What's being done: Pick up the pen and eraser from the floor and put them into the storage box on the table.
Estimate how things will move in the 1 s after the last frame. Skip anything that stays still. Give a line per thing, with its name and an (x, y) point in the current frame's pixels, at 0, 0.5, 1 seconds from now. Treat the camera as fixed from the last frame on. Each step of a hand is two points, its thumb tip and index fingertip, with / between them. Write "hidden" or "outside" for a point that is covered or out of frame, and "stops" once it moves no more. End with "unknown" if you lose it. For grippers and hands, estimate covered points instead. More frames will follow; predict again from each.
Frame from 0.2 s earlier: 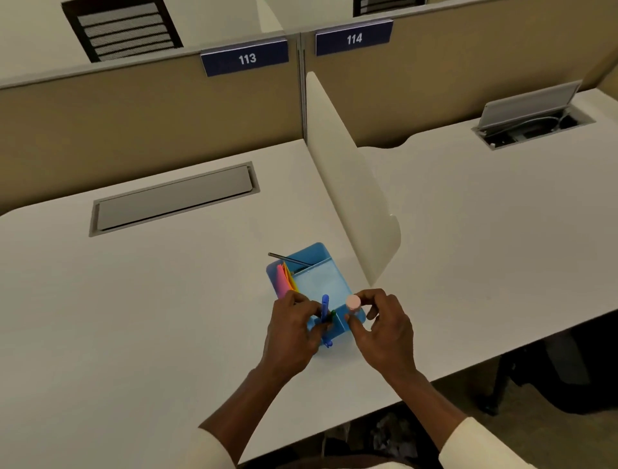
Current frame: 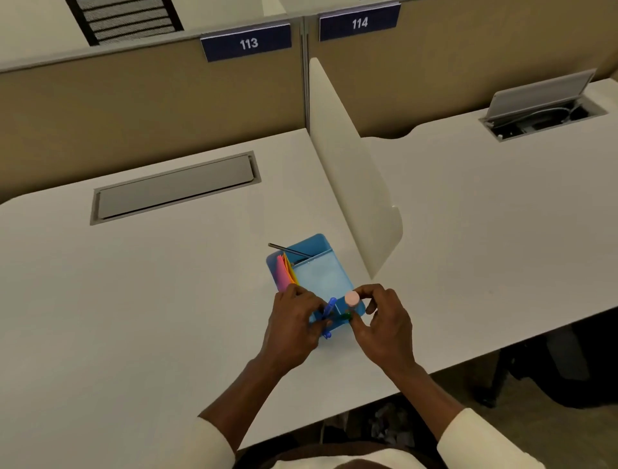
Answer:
left hand: (330, 318)/(326, 311) (325, 323)/(328, 307) (323, 329)/(323, 317)
right hand: (346, 315)/(360, 297) (348, 312)/(359, 298) (353, 331)/(353, 308)

